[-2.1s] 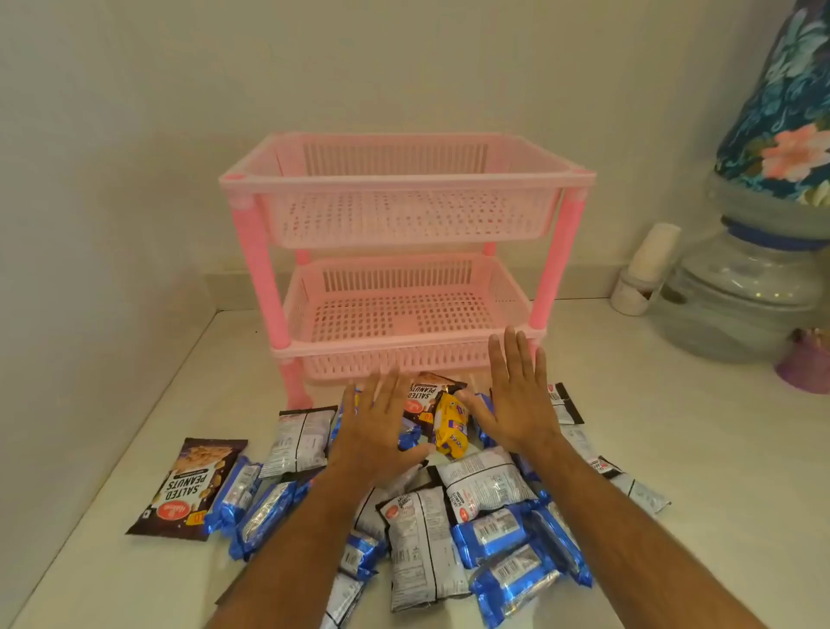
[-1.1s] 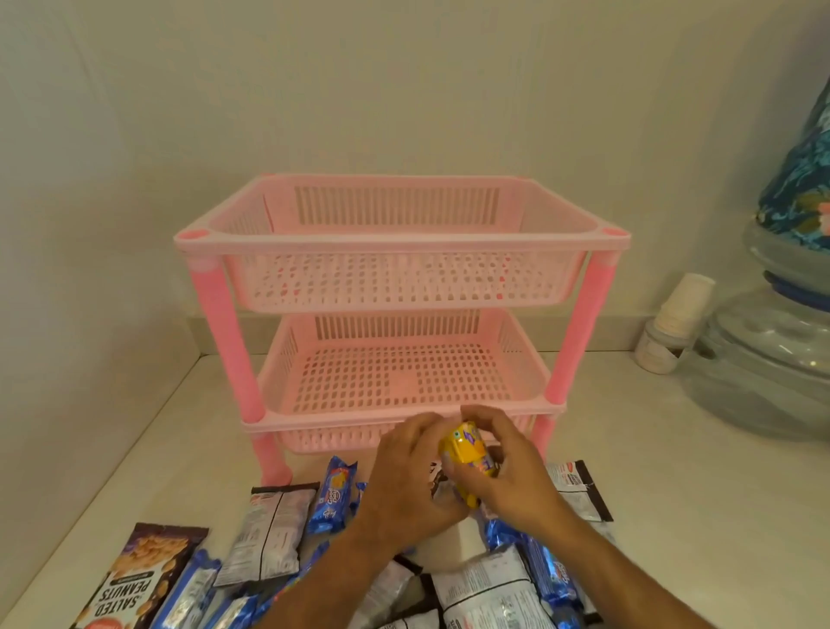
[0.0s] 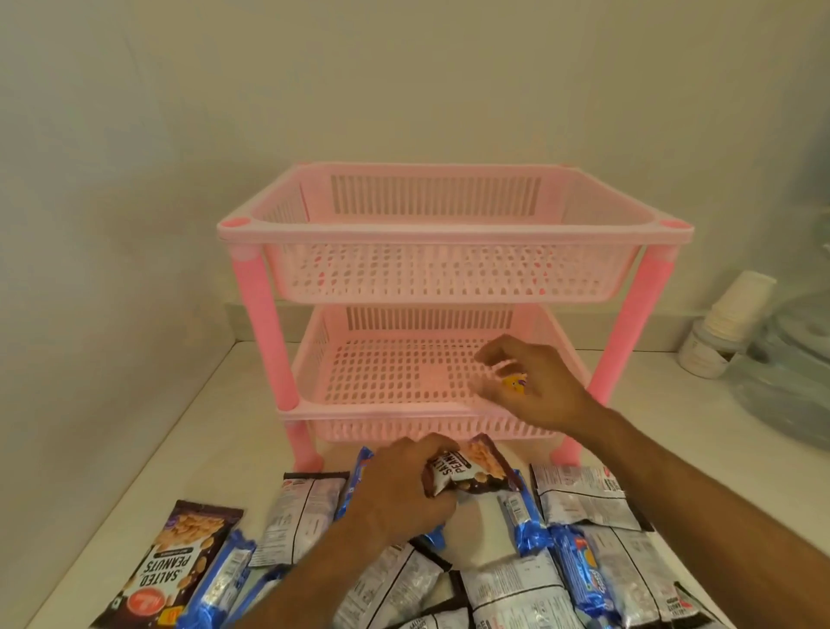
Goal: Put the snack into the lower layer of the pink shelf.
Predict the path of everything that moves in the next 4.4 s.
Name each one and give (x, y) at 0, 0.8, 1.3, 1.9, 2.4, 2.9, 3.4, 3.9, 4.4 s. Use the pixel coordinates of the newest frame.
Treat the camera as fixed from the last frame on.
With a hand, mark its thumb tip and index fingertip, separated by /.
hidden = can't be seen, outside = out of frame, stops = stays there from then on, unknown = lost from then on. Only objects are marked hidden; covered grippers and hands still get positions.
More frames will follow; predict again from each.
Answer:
salted peanuts packet: (467, 468) (474, 361) (471, 362) (494, 359) stops
salted peanuts packet: (389, 586) (399, 577) (394, 574) (388, 429) (389, 342) (352, 356) stops
salted peanuts packet: (301, 517) (301, 517) (301, 517) (301, 517) (305, 519) (329, 470) (356, 426) (437, 364) (440, 372)
left hand: (456, 488)/(456, 441) outside/(416, 522) (400, 610)/(408, 531) (398, 462)/(360, 388) (326, 518)/(299, 470) (333, 478)/(325, 437) (371, 425)/(348, 397) (388, 487)/(352, 479) (365, 482)/(356, 474)
right hand: (473, 395)/(474, 367) (494, 359)/(501, 348) (463, 358)/(470, 367) (401, 399)/(403, 392) (418, 348)/(402, 338) (387, 389)/(389, 371) (385, 413)/(389, 383) (464, 361)/(458, 353) (424, 398)/(424, 370)

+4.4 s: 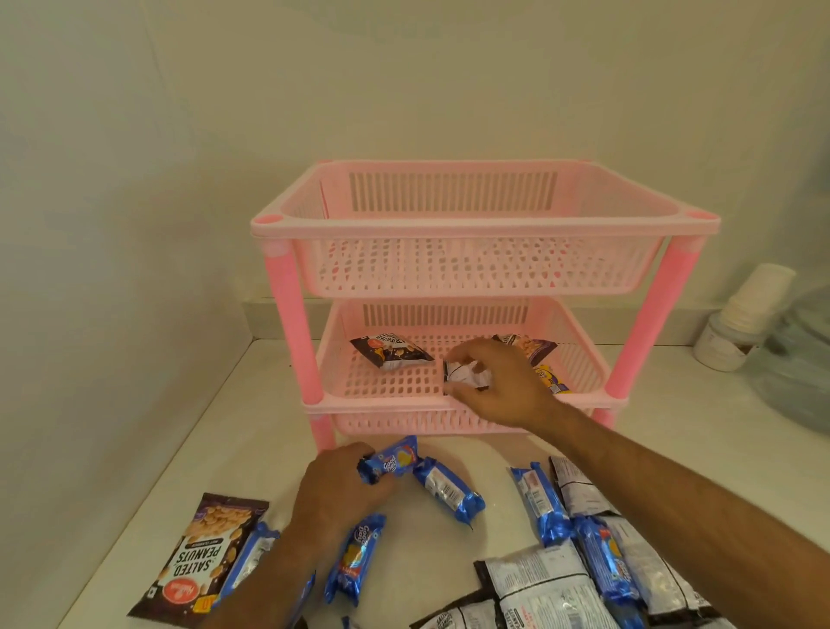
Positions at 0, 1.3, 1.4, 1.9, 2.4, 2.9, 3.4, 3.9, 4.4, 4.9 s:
blue biscuit pack: (389, 460) (425, 382) (433, 381) stops
blue biscuit pack: (355, 558) (384, 453) (387, 428) (408, 357) (389, 385) stops
salted peanuts packet: (200, 556) (200, 556) (200, 556) (200, 556) (200, 560) (299, 449) (420, 342) (446, 322) (441, 343) (441, 343)
blue biscuit pack: (449, 489) (449, 489) (449, 489) (449, 489) (449, 489) (449, 489) (449, 489) (459, 496) (456, 444) (473, 351)
left hand: (391, 474)/(381, 466) (402, 475)/(389, 437) (405, 448)/(388, 408) (290, 432)/(271, 456) (233, 531)/(209, 506) (303, 402)/(291, 401) (389, 418)/(367, 424) (453, 504)/(467, 471) (473, 463)/(451, 417) (379, 432)/(342, 430)
right hand: (448, 392)/(446, 364) (403, 369)/(408, 364) (385, 387)/(388, 371) (411, 362)/(420, 341) (392, 387)/(386, 377) (355, 421)/(358, 382) (429, 353)/(429, 338) (463, 352)/(457, 333) (433, 376)/(427, 356) (474, 369)/(469, 340)

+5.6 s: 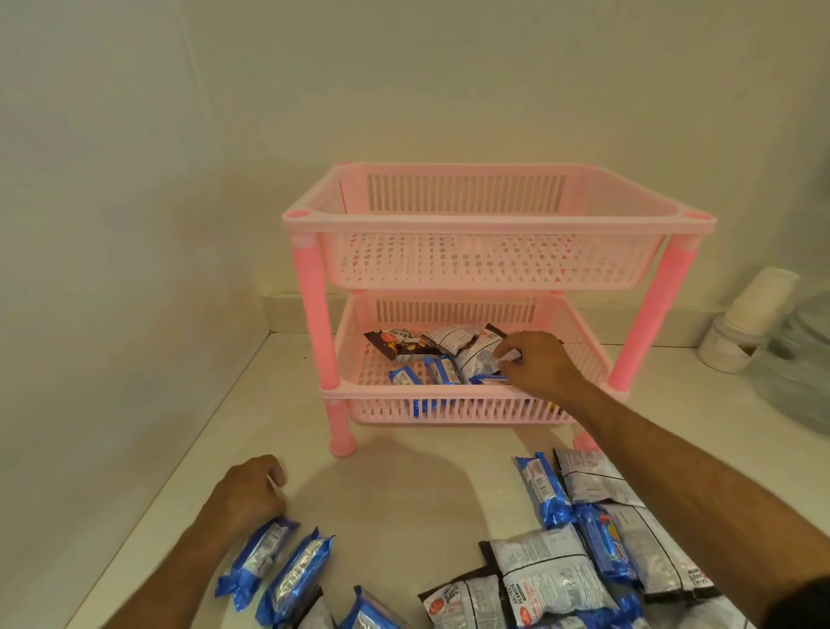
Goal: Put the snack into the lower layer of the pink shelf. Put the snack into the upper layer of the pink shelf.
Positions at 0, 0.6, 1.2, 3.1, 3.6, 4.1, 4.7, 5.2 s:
blue biscuit pack: (257, 560) (311, 461) (368, 356) (372, 369) stops
blue biscuit pack: (294, 577) (294, 577) (294, 577) hidden (504, 319) (503, 327) stops
salted peanuts packet: (315, 615) (315, 615) (315, 615) (315, 615) (315, 615) (315, 615) (315, 615) (329, 551)
blue biscuit pack: (371, 612) (371, 612) (371, 612) (371, 612) (371, 612) (371, 612) (371, 612) (382, 524)
salted peanuts packet: (464, 602) (464, 602) (464, 602) (464, 602) (464, 602) (464, 602) (464, 602) (433, 547)
salted peanuts packet: (659, 550) (659, 550) (659, 550) (659, 550) (659, 550) (659, 550) (659, 550) (599, 519)
blue biscuit pack: hidden hidden hidden hidden hidden outside outside (589, 623)
left hand: (296, 510)/(282, 489) (329, 446)/(313, 415) (321, 560)/(305, 522) (423, 485)/(405, 438) (421, 483)/(404, 437) (429, 491)/(405, 457) outside (447, 608)/(414, 519)
right hand: (502, 363)/(494, 357) (376, 448)/(380, 415) (376, 374)/(381, 361) unknown

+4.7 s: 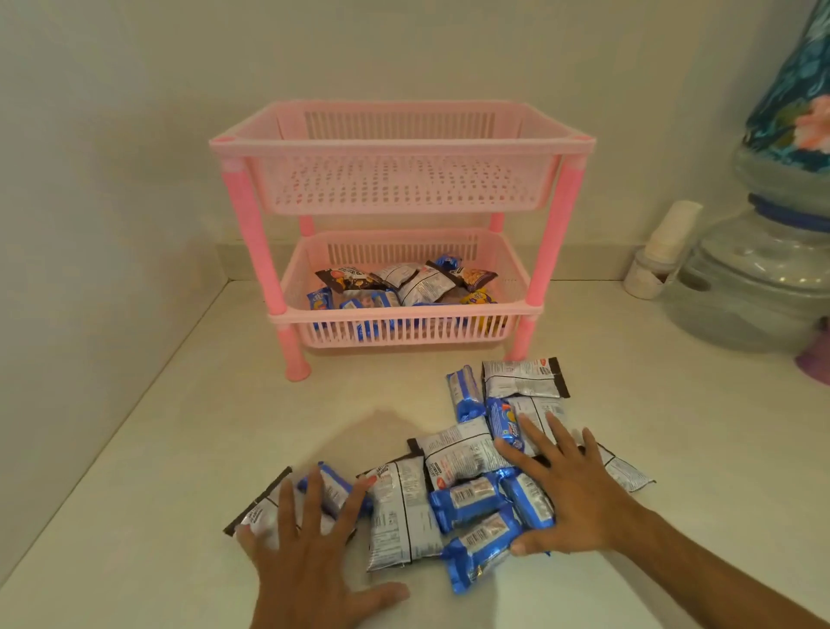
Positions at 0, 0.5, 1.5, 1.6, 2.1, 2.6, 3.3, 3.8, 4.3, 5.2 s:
salted peanuts packet: (266, 511) (270, 434) (262, 372) (263, 328) (350, 66) (471, 130) hidden hidden hidden (433, 109)
blue biscuit pack: (333, 490) (325, 423) (295, 363) (295, 363) (295, 363) (310, 381) (329, 90) (341, 134) (350, 163) (350, 163)
salted peanuts packet: (401, 511) (374, 446) (348, 404) (348, 404) (348, 404) (348, 404) (348, 404) (361, 405) (351, 318) (374, 93)
salted peanuts packet: (460, 451) (460, 451) (460, 451) (460, 451) (460, 451) (460, 451) (460, 451) (460, 451) (460, 451) (410, 389)
salted peanuts packet: (542, 419) (501, 404) (486, 394) stops
blue biscuit pack: (484, 546) (419, 494) (359, 396) (359, 396) (359, 396) hidden hidden hidden hidden hidden
blue biscuit pack: (529, 501) (474, 466) (454, 436) stops
left hand: (414, 592)/(366, 502) (377, 480)/(354, 420) (283, 385)/(237, 339) (290, 353)/(234, 296) (305, 287)/(277, 275) (325, 392)/(308, 379) (348, 159)/(301, 130) (364, 427)/(372, 375) (366, 333)/(356, 295) (419, 393)/(413, 352)
right hand: (516, 549)/(504, 441) (444, 495)/(455, 409) (369, 340)/(375, 311) (341, 324)/(344, 285) (365, 77)/(376, 55) (504, 126)/(485, 128) (327, 112)/(326, 92) unknown

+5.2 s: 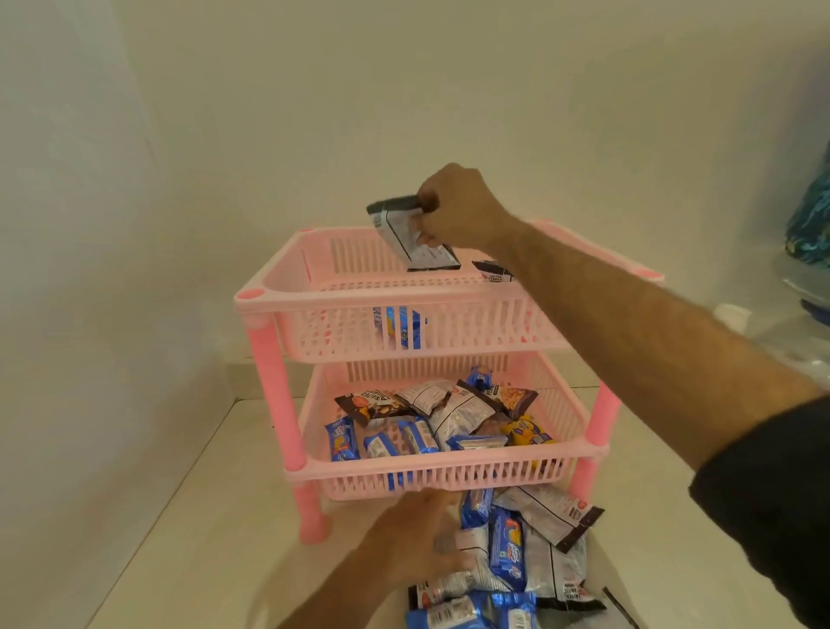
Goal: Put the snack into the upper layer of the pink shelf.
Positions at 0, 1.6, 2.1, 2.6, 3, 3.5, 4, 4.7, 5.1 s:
salted peanuts packet: (412, 233) (414, 272) stops
salted peanuts packet: (460, 565) (372, 228) (368, 254) (363, 280) stops
blue biscuit pack: (507, 547) (496, 545) (498, 540) (498, 464) (466, 334) (463, 238) (455, 293) (460, 308) (460, 308)
blue biscuit pack: (476, 507) (476, 507) (476, 507) (476, 507) (476, 507) (480, 503) (463, 497) (503, 411) (501, 351)
left hand: (471, 570)/(455, 504) (511, 524)/(503, 490) (525, 582)/(509, 534) (513, 494)/(480, 462) (498, 372)/(436, 338) (500, 523)/(487, 484) (489, 531)/(487, 511) (477, 423)/(477, 411) (467, 364)/(463, 354)
right hand: (424, 226)/(425, 224) (402, 199)/(404, 184) unknown

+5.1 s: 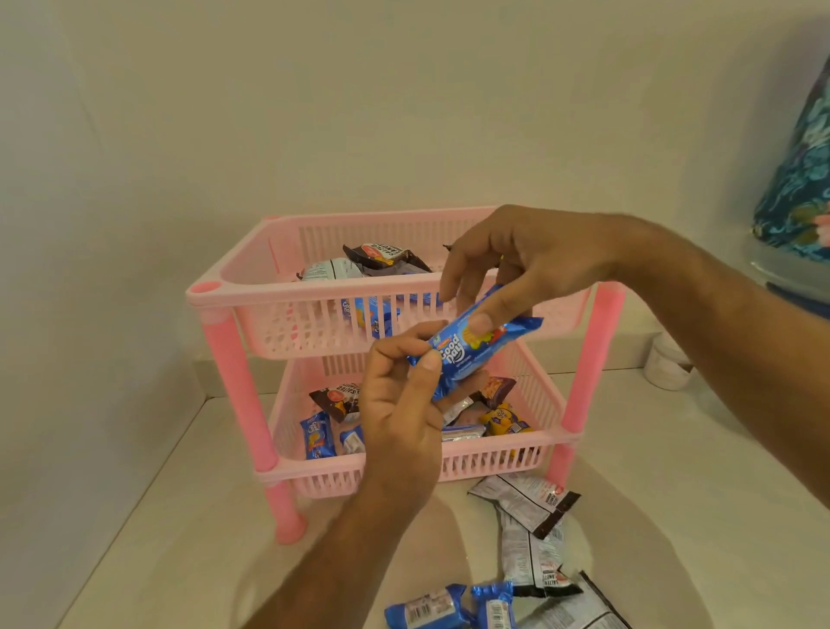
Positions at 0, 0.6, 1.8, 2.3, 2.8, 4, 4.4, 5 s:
blue biscuit pack: (473, 342) (481, 248) (501, 294) (501, 294) (501, 294) (501, 294) (501, 294) hidden
salted peanuts packet: (525, 502) (541, 507) (496, 480) (449, 266) (500, 242) (523, 298) stops
salted peanuts packet: (534, 558) (534, 558) (534, 558) (534, 558) (532, 558) (431, 260) (424, 202) (433, 301)
left hand: (438, 357)/(433, 347) (533, 543)/(532, 480) (472, 443)/(473, 451) (397, 298)/(385, 300) (526, 602)/(541, 524) (401, 297)/(380, 270) (559, 551)/(542, 487) (578, 614)/(543, 580)
right hand: (473, 325)/(456, 301) (477, 253)/(489, 235) (431, 229)/(450, 228) (447, 231)/(432, 220) (500, 231)/(511, 223) (463, 282)/(436, 258) (445, 226)/(431, 198) (438, 264)/(410, 278)

